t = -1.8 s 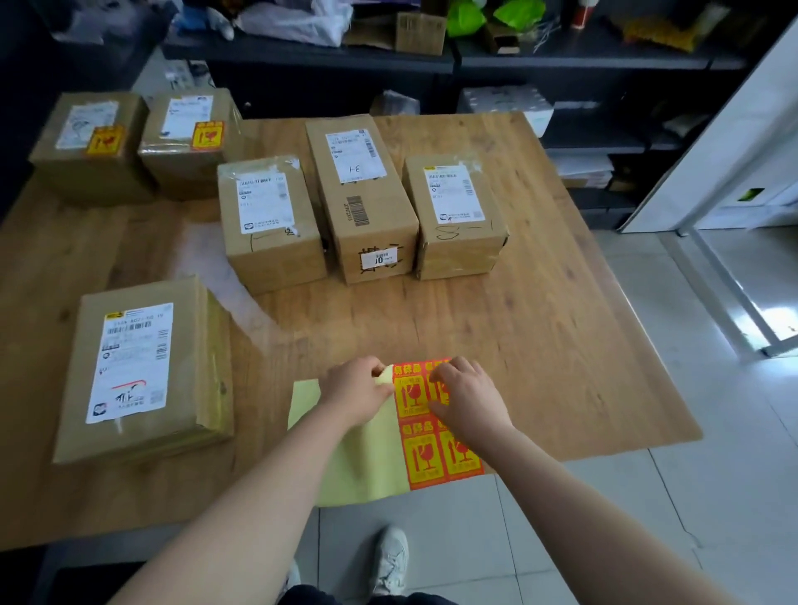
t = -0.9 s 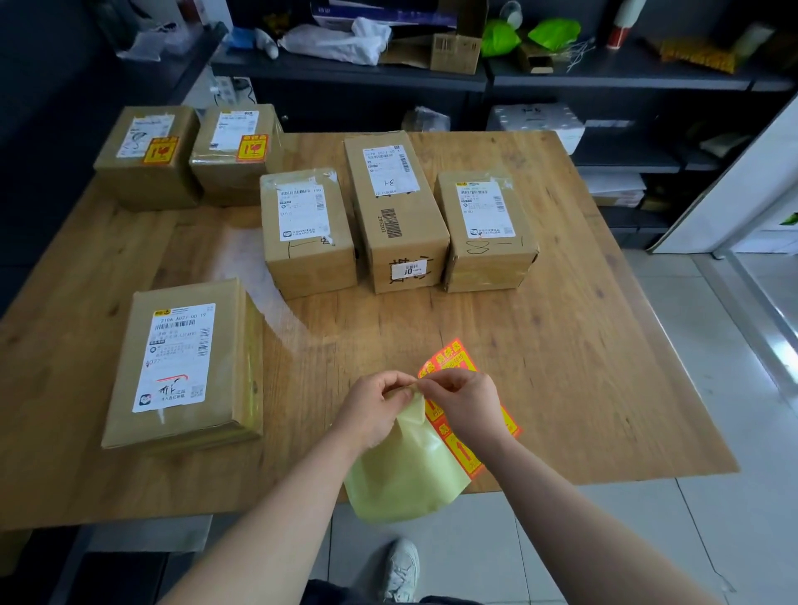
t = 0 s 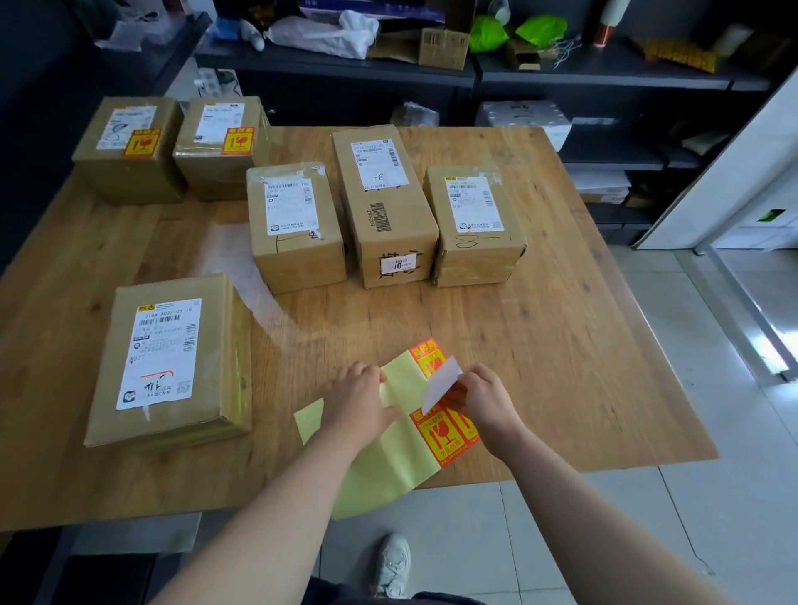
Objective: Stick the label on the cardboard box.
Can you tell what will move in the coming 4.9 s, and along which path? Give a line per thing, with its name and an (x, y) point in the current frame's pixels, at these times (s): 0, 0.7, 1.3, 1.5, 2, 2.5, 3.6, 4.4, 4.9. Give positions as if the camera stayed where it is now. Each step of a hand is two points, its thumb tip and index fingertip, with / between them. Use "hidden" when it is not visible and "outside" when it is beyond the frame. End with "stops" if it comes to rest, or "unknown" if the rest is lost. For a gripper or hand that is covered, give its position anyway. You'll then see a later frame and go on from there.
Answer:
yellow sticker backing sheet: (384, 439) (369, 423) stops
red and yellow fragile sticker: (443, 385) (411, 374) (237, 353) (187, 359) (193, 378) stops
left hand: (399, 400)/(382, 371) (396, 374)/(392, 383) (213, 364)/(217, 369) (166, 376)/(161, 372) (177, 389)/(142, 382) (180, 393)/(145, 383) stops
right hand: (458, 381)/(449, 387) (433, 347)/(419, 365) (256, 363)/(257, 380) (206, 371)/(218, 391) (215, 382)/(219, 397) (217, 388)/(216, 402) (221, 390)/(230, 406) (207, 396)/(216, 409) (210, 388)/(216, 401)

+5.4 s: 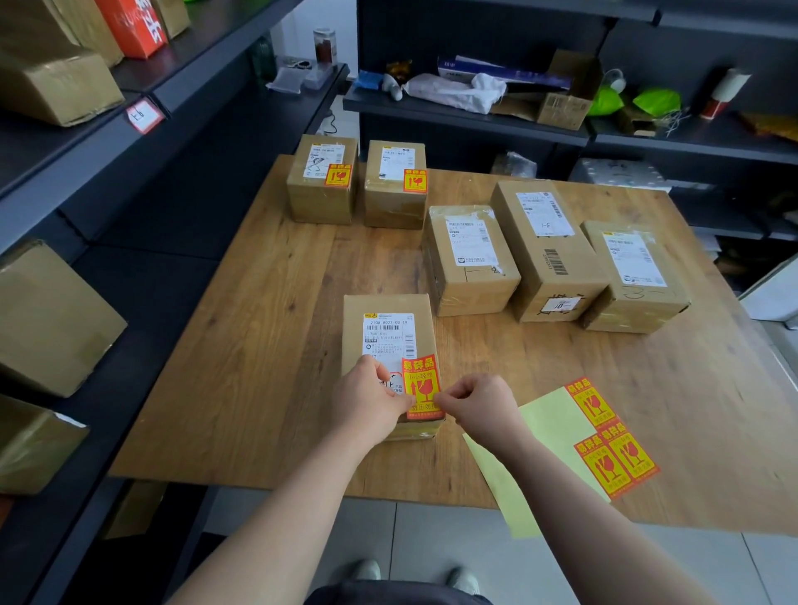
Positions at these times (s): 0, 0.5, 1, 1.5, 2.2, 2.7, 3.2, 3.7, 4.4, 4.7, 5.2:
cardboard box with yellow-cornered shipping label: (389, 353) (389, 353) (389, 353) (389, 353) (389, 353) (389, 368) (436, 183) (487, 109) (464, 149) (461, 170) (458, 177)
red and yellow fragile sticker: (421, 387) (422, 387) (422, 389) (415, 390) (415, 390) (419, 390) (472, 195) (513, 116) (485, 147) (480, 174) (479, 174)
left hand: (414, 395)/(386, 380) (413, 394)/(387, 379) (412, 398)/(411, 370) (405, 395)/(395, 348) (389, 397)/(374, 346) (364, 391)/(353, 357) (414, 202)/(404, 174) (472, 120)/(466, 106) (452, 148)/(446, 146) (449, 173)/(443, 165) (461, 173)/(449, 164)
right hand: (435, 395)/(442, 407) (433, 396)/(445, 408) (430, 393)/(426, 362) (435, 396)/(434, 351) (406, 399)/(404, 354) (426, 386)/(427, 378) (481, 194)/(474, 190) (517, 114)/(512, 122) (490, 144)/(487, 151) (483, 172)/(485, 180) (488, 182)/(492, 170)

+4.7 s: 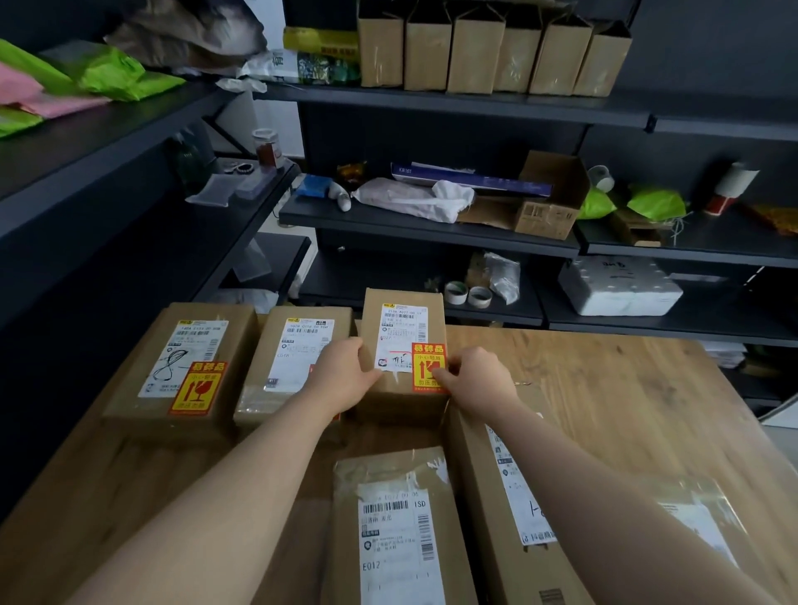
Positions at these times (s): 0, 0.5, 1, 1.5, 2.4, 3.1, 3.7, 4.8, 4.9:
clear-taped cardboard box: (399, 534) (399, 534) (392, 601) outside outside stops
left hand: (380, 368)/(372, 351) (374, 433)/(360, 400) outside/(322, 568) outside outside outside outside outside outside
right hand: (432, 366)/(438, 371) (428, 439)/(436, 400) outside outside outside outside outside outside outside

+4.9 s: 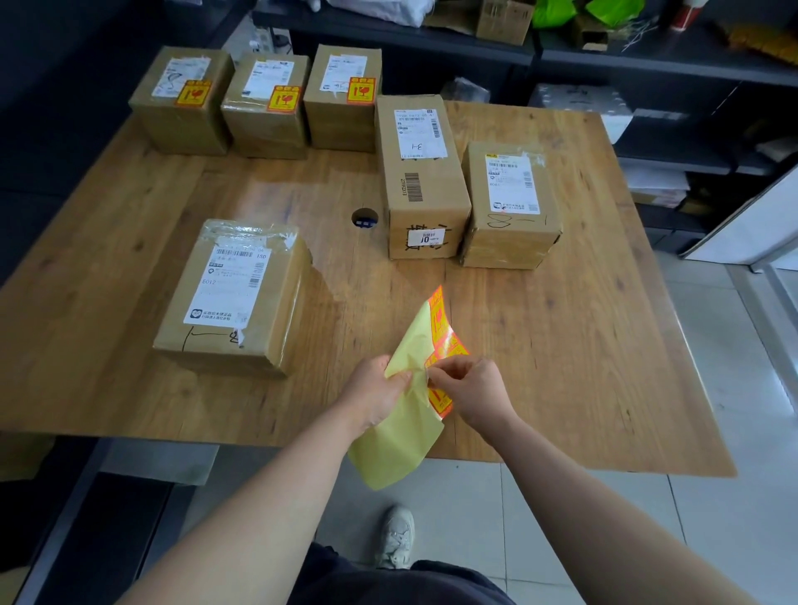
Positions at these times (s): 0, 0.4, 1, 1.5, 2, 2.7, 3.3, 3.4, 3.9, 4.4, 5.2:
yellow sticker backing sheet: (405, 405) (398, 382) (393, 366) (384, 355) stops
red and yellow fragile sticker: (440, 397) (437, 380) (470, 376) (472, 339) (364, 317) (225, 305) (230, 317) (232, 317) (236, 318) (242, 319) (236, 321)
red and yellow fragile sticker: (439, 317) (421, 314) (420, 314) (452, 325) stops
left hand: (410, 367)/(411, 369) (381, 362)/(377, 368) (367, 352)/(369, 357) (468, 357)/(443, 335) (356, 320)/(352, 329) (233, 303)/(225, 316) (238, 313)/(220, 324) (238, 313)/(224, 322) (243, 315)/(228, 323) (245, 315)/(230, 321) (231, 322)/(245, 287)
right hand: (429, 372)/(427, 378) (452, 372)/(450, 385) (496, 357)/(480, 369) (483, 338)/(489, 349) (382, 316)/(384, 333) (259, 316)/(261, 332) (262, 323)/(275, 342) (261, 323)/(274, 341) (266, 325)/(278, 339) (265, 323)/(290, 336) (259, 331)/(271, 301)

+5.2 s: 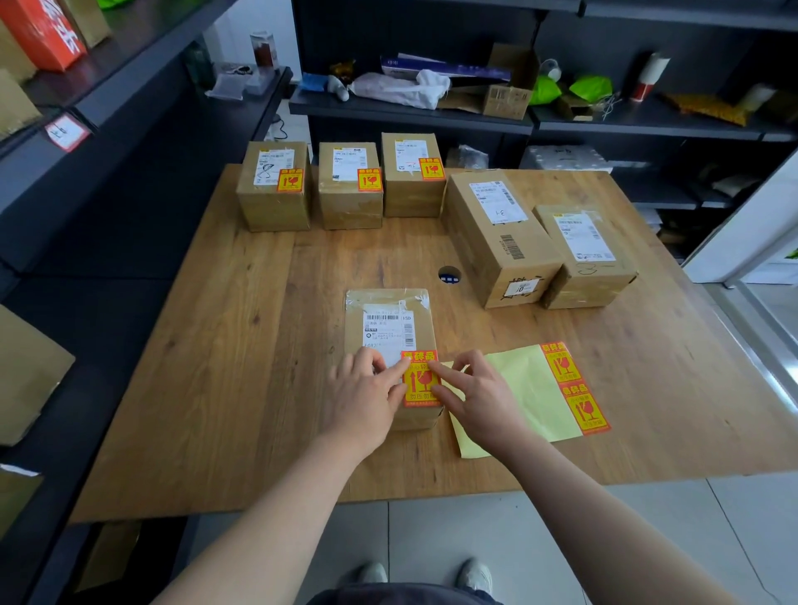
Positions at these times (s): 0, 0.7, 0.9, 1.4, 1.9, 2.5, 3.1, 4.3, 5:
clear-taped cardboard box: (390, 347) (390, 347) (390, 347) (390, 347) (393, 357) (516, 131) (551, 130) (525, 173) (525, 173)
red and yellow fragile sticker: (421, 378) (411, 380) (411, 380) (411, 380) (424, 374) (557, 145) (579, 131) (548, 172) (548, 172)
left hand: (405, 380)/(407, 347) (388, 384)/(379, 343) (388, 384)/(376, 342) (388, 383)/(370, 341) (379, 379)/(354, 354) (504, 153)/(480, 133) (547, 134)/(529, 123) (535, 166)/(513, 149) (506, 260)/(486, 260)
right hand: (433, 385)/(430, 357) (414, 391)/(405, 351) (416, 383)/(413, 340) (422, 384)/(422, 339) (428, 371)/(425, 360) (564, 147)/(557, 135) (585, 129)/(578, 127) (555, 165)/(555, 155) (528, 241)/(537, 243)

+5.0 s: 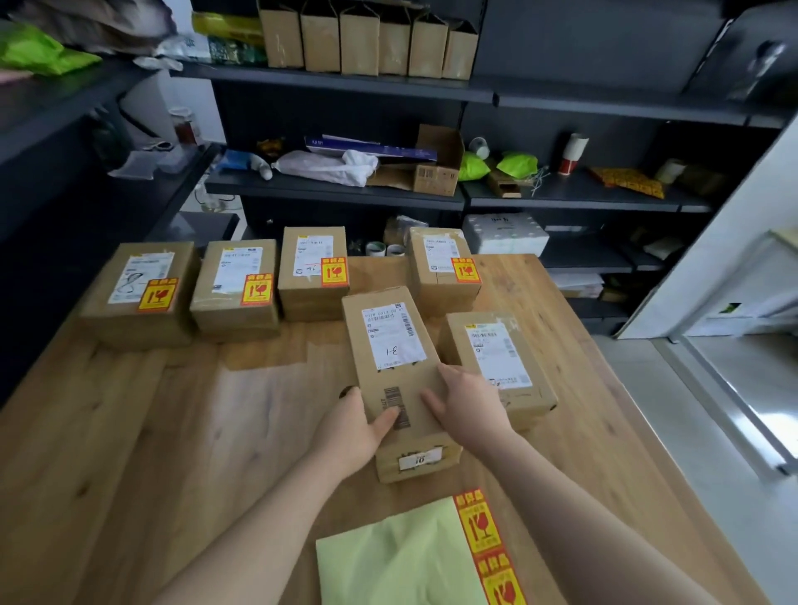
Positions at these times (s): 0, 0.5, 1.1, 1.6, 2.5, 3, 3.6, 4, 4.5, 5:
long cardboard box with barcode: (399, 378) (289, 467) (195, 559) (183, 560) stops
yellow sticker backing sheet: (418, 559) (418, 559) (418, 559) (418, 559) (418, 559) outside outside outside outside outside
red and yellow fragile sticker: (478, 521) (478, 521) (478, 521) (478, 521) (478, 521) (479, 539) (469, 523) (466, 529) (463, 536) (461, 543)
left hand: (396, 407)/(377, 402) (274, 532)/(253, 510) outside outside/(215, 550) outside/(427, 542) (442, 551)/(420, 497) (453, 537)/(458, 536) (460, 545)/(459, 539) (452, 551)/(455, 538) (445, 561)/(455, 550)
right hand: (422, 384)/(435, 381) (310, 503)/(333, 470) outside/(235, 598) outside/(329, 541) (480, 541)/(467, 486) (476, 525)/(474, 522) (464, 544)/(459, 530) (466, 549)/(461, 540) (472, 549)/(463, 555) (462, 564)/(457, 560)

